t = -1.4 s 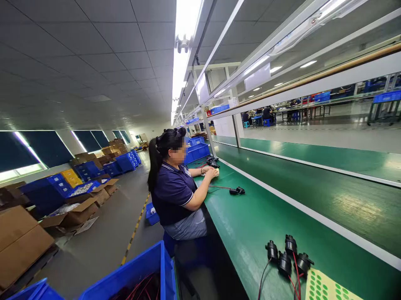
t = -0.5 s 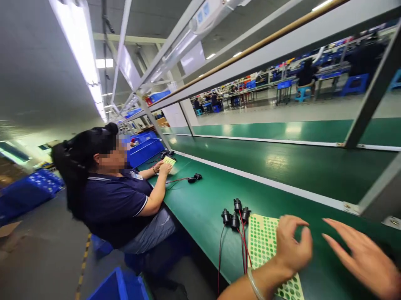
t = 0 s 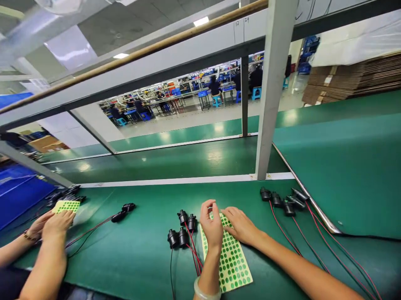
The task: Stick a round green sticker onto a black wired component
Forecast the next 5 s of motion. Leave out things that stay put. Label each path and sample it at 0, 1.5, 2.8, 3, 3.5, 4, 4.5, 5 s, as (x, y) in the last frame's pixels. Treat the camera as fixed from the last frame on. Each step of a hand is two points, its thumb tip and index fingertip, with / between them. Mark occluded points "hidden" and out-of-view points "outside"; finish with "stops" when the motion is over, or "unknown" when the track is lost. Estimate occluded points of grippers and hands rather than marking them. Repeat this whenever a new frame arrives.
yellow sheet of round green stickers: (228, 254) (241, 265) (243, 259) (247, 260) (243, 259) (224, 245) (224, 241) (216, 236)
left hand: (213, 204)/(215, 202) (225, 226)/(227, 224) (236, 216)/(238, 219) (236, 217)/(239, 219) (241, 219)/(245, 218) (236, 222)/(237, 225) (220, 211)/(220, 212) (184, 216)/(183, 217)
right hand: (226, 228)/(219, 214) (238, 225)/(233, 217) (239, 218)/(237, 217) (239, 217)/(238, 219) (244, 212)/(242, 213) (240, 216)/(237, 217) (241, 215)/(242, 220) (226, 241)/(218, 237)

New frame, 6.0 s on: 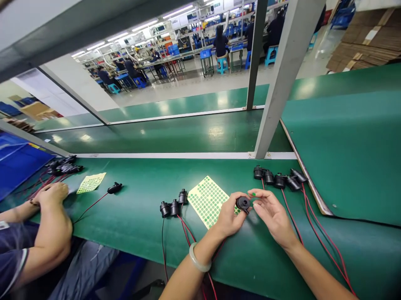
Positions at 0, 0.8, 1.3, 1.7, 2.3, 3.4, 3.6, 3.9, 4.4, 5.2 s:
round green sticker: (253, 195) (255, 189) (255, 189) (262, 193) (245, 205) (245, 204) (245, 204) (245, 204) (246, 205) hidden
left hand: (248, 209)/(247, 198) (247, 211)/(244, 198) (245, 211)/(244, 198) (248, 207)/(245, 197) (239, 204)/(240, 197) (239, 203)/(241, 197) (238, 202)/(240, 197) (238, 201)/(240, 197) (237, 202)/(241, 198) (241, 206)/(240, 199)
right hand: (254, 204)/(254, 197) (246, 213)/(254, 191) (246, 212)/(253, 191) (260, 202)/(261, 196) (248, 204)/(247, 209) (247, 204)/(247, 209) (247, 204)/(248, 209) (247, 203)/(247, 208) (247, 204)/(248, 209) (248, 205)/(244, 204)

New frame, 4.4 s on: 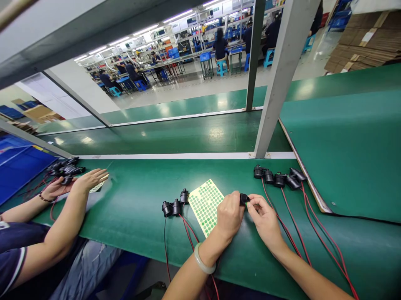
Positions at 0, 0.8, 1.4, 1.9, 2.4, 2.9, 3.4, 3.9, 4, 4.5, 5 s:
black cylindrical component with red wire: (243, 199) (242, 200) (244, 205) (240, 200) (235, 198) (243, 202) (245, 206) (243, 202) (243, 202) (230, 191) (240, 199)
round green sticker: (246, 203) hidden hidden (243, 200) (237, 197) hidden hidden hidden hidden hidden (240, 195)
left hand: (238, 200)/(241, 197) (242, 204)/(240, 198) (243, 209)/(247, 207) (247, 206)/(242, 199) (243, 201)/(235, 194) (245, 207)/(243, 199) (251, 209)/(246, 204) (253, 208)/(245, 201) (255, 209)/(245, 200) (235, 188)/(233, 189) (250, 203)/(243, 194)
right hand: (247, 202)/(248, 207) (248, 203)/(245, 202) (246, 205)/(244, 206) (250, 205)/(246, 204) (253, 201)/(252, 202) (250, 204)/(248, 204) (250, 204)/(250, 204) (251, 207)/(243, 201) (252, 207)/(244, 201) (249, 201)/(245, 204) (250, 198)/(249, 191)

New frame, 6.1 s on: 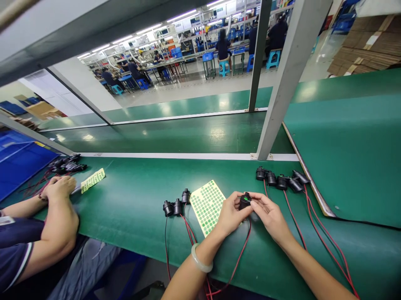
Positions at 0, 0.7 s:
black cylindrical component with red wire: (244, 202) (225, 187)
left hand: (255, 206)/(249, 200) (223, 180)/(230, 184)
right hand: (251, 201)/(247, 195) (238, 215)/(235, 213)

